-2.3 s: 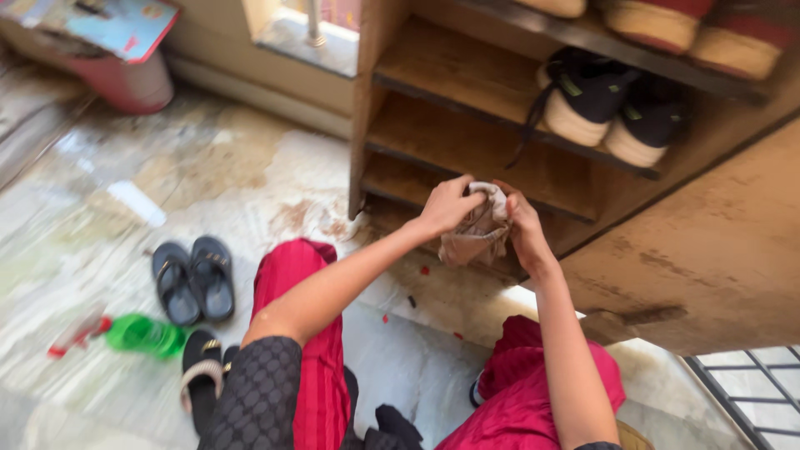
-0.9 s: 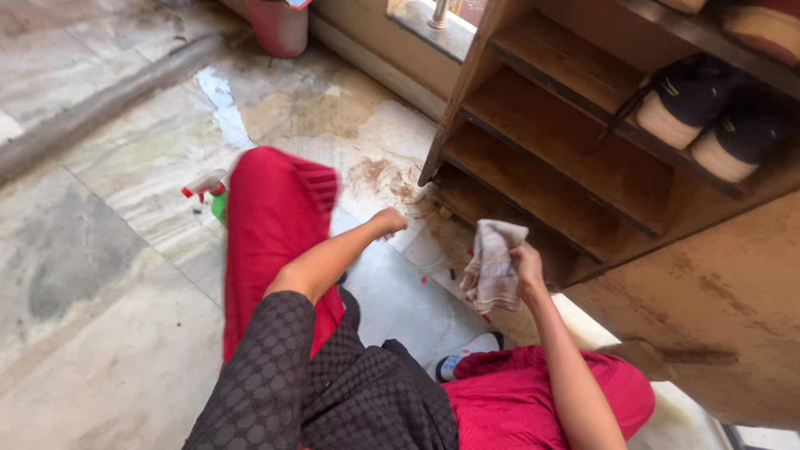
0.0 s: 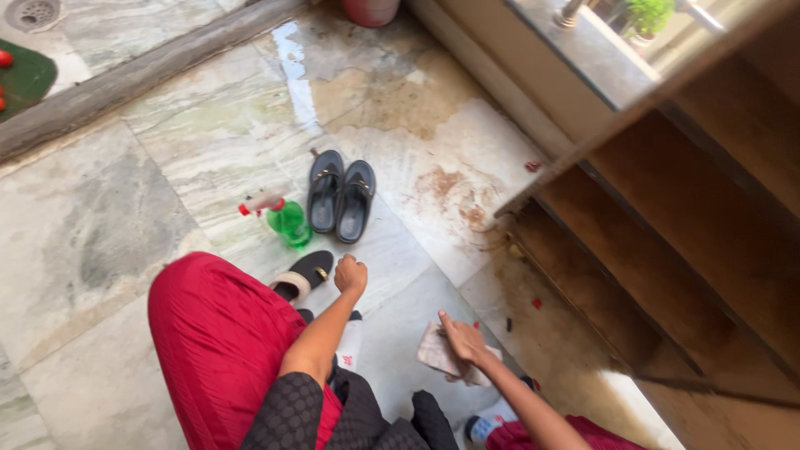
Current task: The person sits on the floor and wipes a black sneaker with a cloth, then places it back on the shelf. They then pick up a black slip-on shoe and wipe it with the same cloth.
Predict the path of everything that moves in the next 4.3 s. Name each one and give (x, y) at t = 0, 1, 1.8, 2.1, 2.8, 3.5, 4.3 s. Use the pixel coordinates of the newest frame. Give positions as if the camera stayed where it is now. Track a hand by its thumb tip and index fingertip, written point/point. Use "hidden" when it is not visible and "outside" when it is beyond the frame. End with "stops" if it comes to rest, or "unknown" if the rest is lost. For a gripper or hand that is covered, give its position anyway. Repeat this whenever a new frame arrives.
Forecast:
beige cleaning cloth: (448, 354) (400, 304) (427, 343) (433, 347) (494, 362) (574, 393) (668, 383)
black thong sandal: (355, 201) (355, 201) (415, 268) (430, 276) (497, 313) (610, 338) (770, 322)
left hand: (358, 260)/(354, 257) (361, 253)/(351, 248) (406, 296)/(397, 289) (413, 303)/(410, 297) (472, 309)/(460, 313) (560, 329)/(552, 313) (677, 313)/(673, 294)
right hand: (438, 317)/(442, 334) (394, 272)/(400, 272) (422, 309)/(431, 309) (431, 310)/(442, 318) (499, 329)/(502, 336) (603, 357)/(605, 364) (717, 356)/(709, 373)

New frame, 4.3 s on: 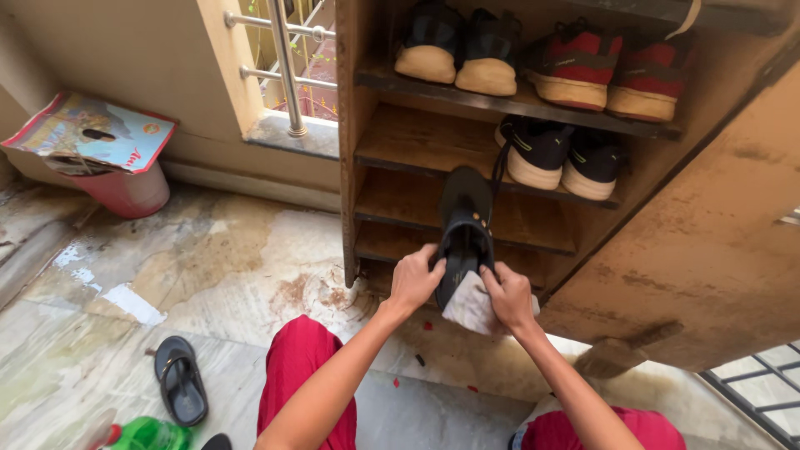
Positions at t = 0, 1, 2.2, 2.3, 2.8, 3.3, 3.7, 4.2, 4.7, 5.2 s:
beige cleaning cloth: (476, 306) (449, 294) (493, 277) (494, 277) (490, 278) (483, 254) (469, 242) (461, 247) (455, 260) (447, 265)
black thong sandal: (465, 231) (446, 202) (435, 209) (432, 211) (408, 226) (416, 228) (422, 226) stops
left hand: (442, 259)/(436, 248) (468, 226)/(461, 223) (439, 224)/(436, 215) (435, 228)/(434, 220) (421, 228)/(420, 225) (420, 239)/(423, 233) (427, 233)/(433, 223) (438, 232)/(441, 223) (435, 232)/(441, 220) (418, 249)/(422, 240)
right hand: (483, 268)/(492, 281) (461, 249)/(460, 242) (502, 253)/(498, 250) (501, 254)/(497, 252) (500, 258)/(492, 255) (489, 237)/(492, 232) (481, 230)/(482, 218) (457, 249)/(449, 239) (466, 253)/(458, 236) (463, 248)/(448, 233)

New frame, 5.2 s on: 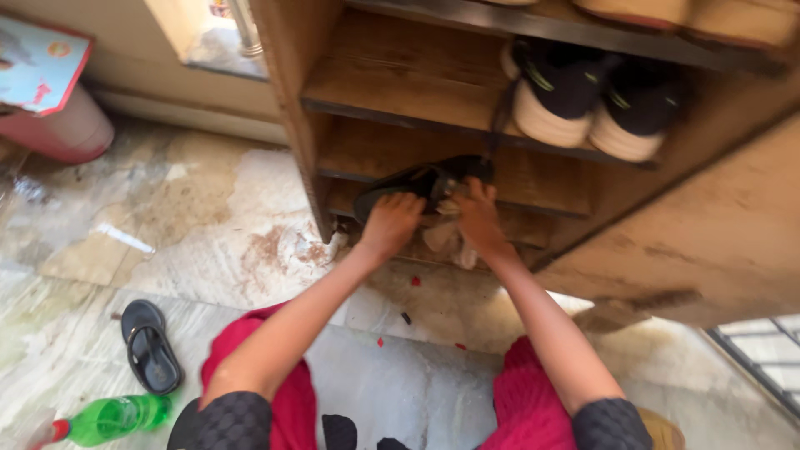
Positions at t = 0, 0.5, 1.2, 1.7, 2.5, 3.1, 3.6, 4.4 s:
beige cleaning cloth: (449, 229) (450, 225) (454, 225) (470, 222) (459, 227) (451, 234) (488, 210) (454, 228)
left hand: (412, 213)/(418, 202) (413, 207)/(411, 197) (420, 198)/(417, 192) (413, 198)/(416, 194) (413, 197)/(417, 191) (415, 205)/(416, 199) (413, 200)/(419, 188) (422, 196)/(422, 190)
right hand: (469, 208)/(451, 190) (463, 207)/(457, 187) (470, 215)/(458, 191) (483, 213)/(467, 187) (476, 218)/(459, 193) (472, 221)/(456, 198) (504, 200)/(495, 177) (467, 212)/(456, 192)

